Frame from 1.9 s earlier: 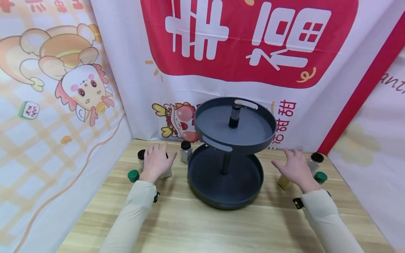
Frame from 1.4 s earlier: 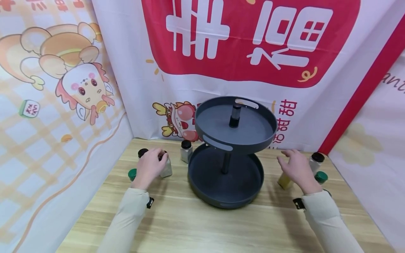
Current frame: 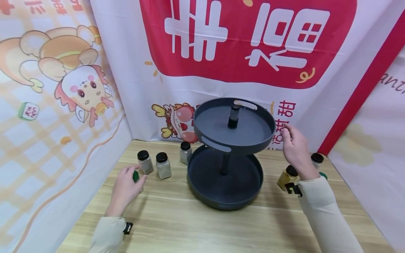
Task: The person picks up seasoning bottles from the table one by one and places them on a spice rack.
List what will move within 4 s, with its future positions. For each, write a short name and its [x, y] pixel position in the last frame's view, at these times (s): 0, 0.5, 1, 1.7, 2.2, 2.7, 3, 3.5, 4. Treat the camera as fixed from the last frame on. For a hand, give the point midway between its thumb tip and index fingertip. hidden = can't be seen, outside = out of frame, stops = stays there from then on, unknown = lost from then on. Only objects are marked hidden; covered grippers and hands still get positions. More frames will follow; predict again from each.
green-capped seasoning bottle: [137, 180] [136, 182] [135, 182] [136, 182] [137, 182] [136, 175] [138, 170] [145, 161] [154, 147]
left hand: [140, 171] [135, 172] [134, 174] [136, 181] [136, 181] [137, 175] [139, 169] [145, 159] [155, 145]
right hand: [280, 125] [277, 120] [273, 119] [270, 120] stops

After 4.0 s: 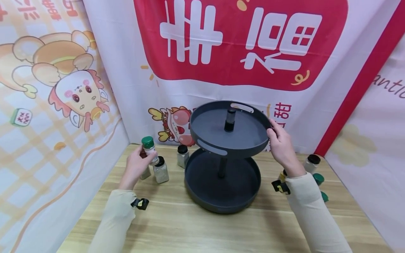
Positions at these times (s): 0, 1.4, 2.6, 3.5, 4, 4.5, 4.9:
green-capped seasoning bottle: [150, 150] [173, 121] [183, 101] [198, 104] [198, 108] [198, 110] [198, 112]
left hand: [151, 149] [175, 119] [185, 100] [199, 102] [199, 106] [199, 109] [198, 110]

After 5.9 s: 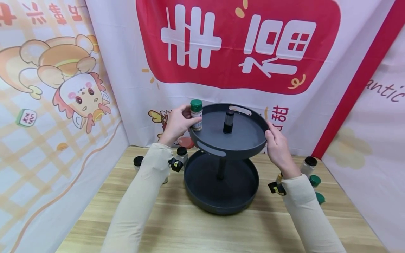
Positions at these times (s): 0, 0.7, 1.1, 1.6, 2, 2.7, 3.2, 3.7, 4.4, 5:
black-capped square jar of gray seasoning: [137, 162] [137, 162] [137, 162] [137, 162] [137, 162] [137, 162] [137, 170] stops
left hand: [195, 112] [175, 122] [165, 133] [153, 142] [140, 147] [132, 157] [135, 163] [139, 163] [141, 164] [140, 166]

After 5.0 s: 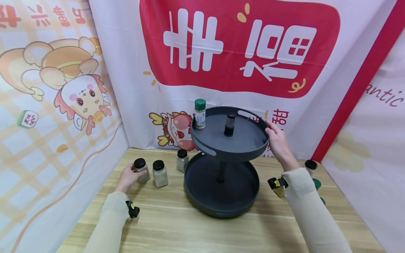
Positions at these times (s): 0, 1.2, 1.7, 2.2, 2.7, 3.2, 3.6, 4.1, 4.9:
black-capped square jar of gray seasoning: [142, 171] [138, 163] [142, 154] [155, 137] [165, 129] [174, 120] [181, 112] [191, 110] [200, 114]
left hand: [140, 168] [137, 160] [142, 149] [154, 132] [165, 124] [174, 114] [180, 106] [191, 104] [199, 109]

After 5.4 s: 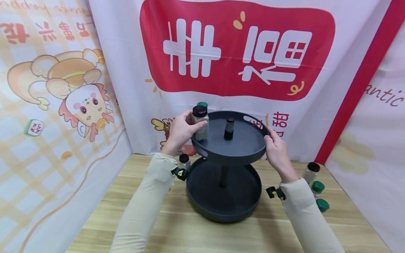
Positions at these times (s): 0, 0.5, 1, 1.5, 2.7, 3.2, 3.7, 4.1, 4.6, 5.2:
left hand: [200, 120] [200, 123] [197, 125] [191, 119] [162, 153] [156, 163] [156, 170] [158, 172] [159, 174] [160, 175]

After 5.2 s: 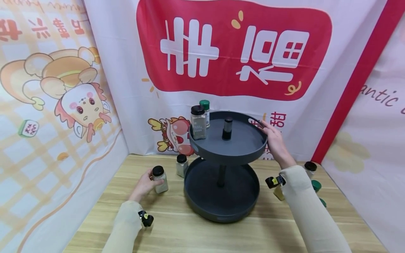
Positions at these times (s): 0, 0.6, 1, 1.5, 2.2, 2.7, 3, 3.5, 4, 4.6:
black-capped square jar of pale seasoning: [160, 180] [160, 179] [161, 179] [161, 179] [162, 177] [162, 171] [162, 164] [164, 155] [166, 145] [166, 135]
left hand: [158, 175] [159, 176] [159, 175] [160, 175] [160, 173] [162, 166] [162, 159] [164, 149] [167, 138] [167, 128]

